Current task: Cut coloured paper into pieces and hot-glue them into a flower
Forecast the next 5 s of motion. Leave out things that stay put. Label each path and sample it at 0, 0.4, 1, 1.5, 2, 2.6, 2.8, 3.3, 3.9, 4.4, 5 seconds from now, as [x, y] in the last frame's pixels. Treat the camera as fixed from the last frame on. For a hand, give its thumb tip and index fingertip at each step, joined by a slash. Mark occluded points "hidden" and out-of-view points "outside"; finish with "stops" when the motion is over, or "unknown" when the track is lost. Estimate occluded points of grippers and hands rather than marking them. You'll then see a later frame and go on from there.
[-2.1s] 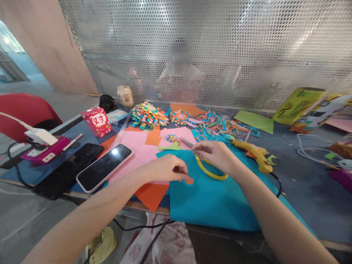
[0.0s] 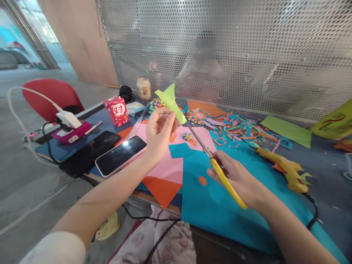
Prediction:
green paper scrap: [171, 101] [174, 103] [182, 109] [182, 110] [181, 113] [181, 112] [182, 113] [183, 113] [181, 113] [184, 115] [187, 114]
left hand: [179, 111]/[171, 114] [183, 114]/[174, 117] [191, 120]/[183, 125] [192, 121]/[183, 127] [191, 122]/[181, 127] [193, 122]/[182, 127] [193, 123]/[181, 127] [192, 122]/[182, 127] [190, 120]/[181, 129] [193, 122]/[183, 132] [196, 124]/[187, 133]
right hand: [202, 167]/[214, 169] [203, 167]/[216, 171] [205, 166]/[215, 172] [205, 165]/[217, 171] [205, 166]/[216, 172] [205, 166]/[216, 173] [206, 167]/[216, 174] [206, 166]/[220, 176] [204, 165]/[222, 176] [203, 165]/[222, 175] [202, 163]/[220, 173]

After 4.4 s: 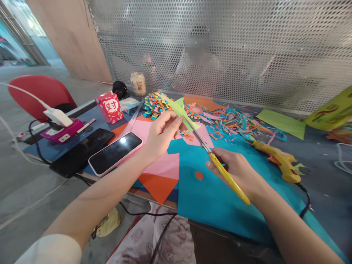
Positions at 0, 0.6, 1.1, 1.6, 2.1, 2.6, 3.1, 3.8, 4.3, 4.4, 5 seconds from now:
green paper scrap: [178, 109] [181, 108] [183, 108] [183, 109] [186, 112] [187, 112] [191, 113] [197, 115] [196, 114] [198, 114] [193, 112]
left hand: [187, 115]/[178, 126] [190, 118]/[181, 128] [192, 121]/[183, 131] [185, 116]/[179, 126] [187, 117]/[181, 128] [189, 118]/[182, 129] [193, 121]/[187, 131] [197, 126]/[191, 135] [200, 129]/[190, 123] [199, 129]/[191, 125] [188, 120]/[183, 124]

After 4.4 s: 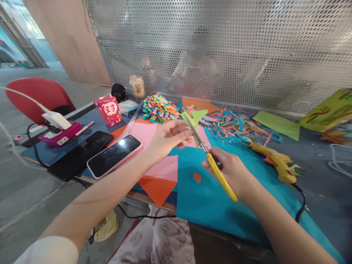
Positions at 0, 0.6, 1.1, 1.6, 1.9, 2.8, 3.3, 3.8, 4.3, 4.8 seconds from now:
red and yellow scissors: [210, 157] [211, 156] [212, 158] [213, 159] [212, 161] [215, 157] [218, 163] [218, 163] [218, 163] [213, 156]
green paper scrap: [196, 117] [191, 115] hidden hidden hidden [174, 157] [173, 157] [222, 129] [236, 119] [236, 119]
longer green paper strip: hidden hidden [185, 125] [185, 125] [187, 127] [184, 121] [179, 121] [181, 125] [188, 138] [190, 132]
left hand: [196, 132]/[188, 128] [185, 123]/[181, 127] [179, 129]/[176, 133] [179, 129]/[176, 133] [180, 130]/[177, 134] [182, 123]/[180, 126] [178, 123]/[176, 126] [181, 129]/[181, 126] [190, 145]/[190, 136] [183, 136]/[184, 134]
right hand: [195, 158]/[212, 165] [198, 157]/[214, 165] [201, 160]/[215, 168] [201, 161]/[213, 170] [199, 161]/[211, 170] [206, 155]/[220, 160] [176, 159]/[178, 149] [217, 127]/[217, 124] [193, 136]/[190, 132] [213, 164]/[217, 157]

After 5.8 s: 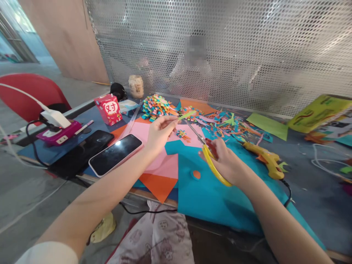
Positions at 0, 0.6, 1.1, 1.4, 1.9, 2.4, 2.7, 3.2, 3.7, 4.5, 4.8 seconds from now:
red and yellow scissors: [207, 150] [208, 150] [209, 150] [211, 149] [221, 154] stops
longer green paper strip: [187, 115] [194, 122] [195, 122] [187, 163] stops
short green paper strip: hidden hidden hidden [183, 126] [187, 133] [190, 134] [193, 136] [194, 138] stops
yellow hot glue gun: [268, 158] [268, 158] [268, 158] [268, 158] [268, 146] [273, 143] [249, 128] [241, 133] stops
left hand: [179, 120]/[177, 119] [186, 127]/[185, 126] [185, 127]/[184, 127] [181, 127]/[182, 127] [187, 136]/[185, 134] [187, 136]/[187, 135] [190, 137]/[188, 136] [192, 138]/[189, 139] [190, 138]/[189, 138] [191, 138]/[188, 138] [193, 140]/[189, 140]
right hand: [196, 150]/[212, 151] [195, 150]/[210, 153] [197, 149]/[209, 155] [201, 149]/[215, 152] [241, 139]/[256, 146] [265, 143]/[272, 153] [238, 136]/[257, 137] [229, 140]/[251, 146] stops

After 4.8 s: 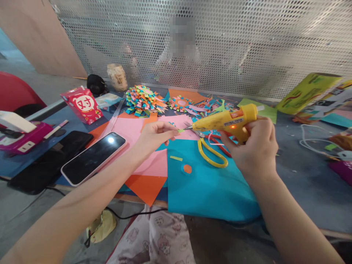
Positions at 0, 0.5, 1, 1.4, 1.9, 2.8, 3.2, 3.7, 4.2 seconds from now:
orange and teal paper disc: [187, 169] [187, 169] [187, 169] [189, 168] [201, 153] [203, 149] [203, 151] [206, 154] [202, 153]
short green paper strip: [180, 131] [182, 131] [181, 130] [181, 130] [186, 138] [195, 149] [195, 150] [197, 162] hidden
yellow hot glue gun: [231, 122] [243, 116] [247, 134] [249, 138] stops
left hand: [180, 133]/[176, 133] [180, 132]/[177, 131] [180, 132]/[177, 130] [179, 132]/[178, 131] [185, 138]/[184, 138] [193, 148]/[194, 143] [193, 148]/[197, 144] [198, 156]/[199, 149] [196, 161]/[197, 151]
right hand: [222, 129]/[242, 134] [233, 126]/[253, 122] [236, 127]/[245, 129] [186, 170]/[186, 161] [196, 156]/[205, 156] [200, 152]/[204, 154] [199, 154]/[204, 159] [219, 164]/[202, 164] [211, 170]/[199, 169]

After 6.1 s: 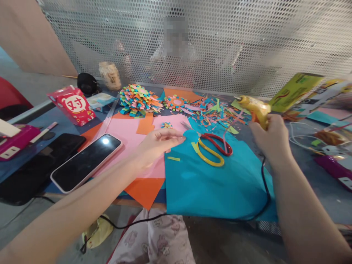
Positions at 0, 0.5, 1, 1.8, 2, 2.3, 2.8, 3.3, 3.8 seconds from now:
orange and teal paper disc: [191, 136] [201, 132] [197, 137] [179, 135] [174, 139] [178, 135] [176, 132] stops
short green paper strip: [195, 147] [196, 148] [196, 148] [178, 144] [174, 146] [176, 144] stops
yellow hot glue gun: hidden [211, 116] [218, 114] [231, 117] [224, 121] [223, 123] [226, 129] [224, 129] [222, 129]
pink paper strip: [225, 142] [197, 128] [185, 150] hidden hidden hidden hidden hidden hidden
left hand: [187, 138]/[182, 138] [197, 143]/[196, 144] [194, 137]/[192, 138] [178, 135]/[178, 136] [172, 139]/[173, 140] [176, 135]/[175, 136] [174, 130]/[170, 135] [173, 129]/[170, 134] [171, 128]/[166, 135]

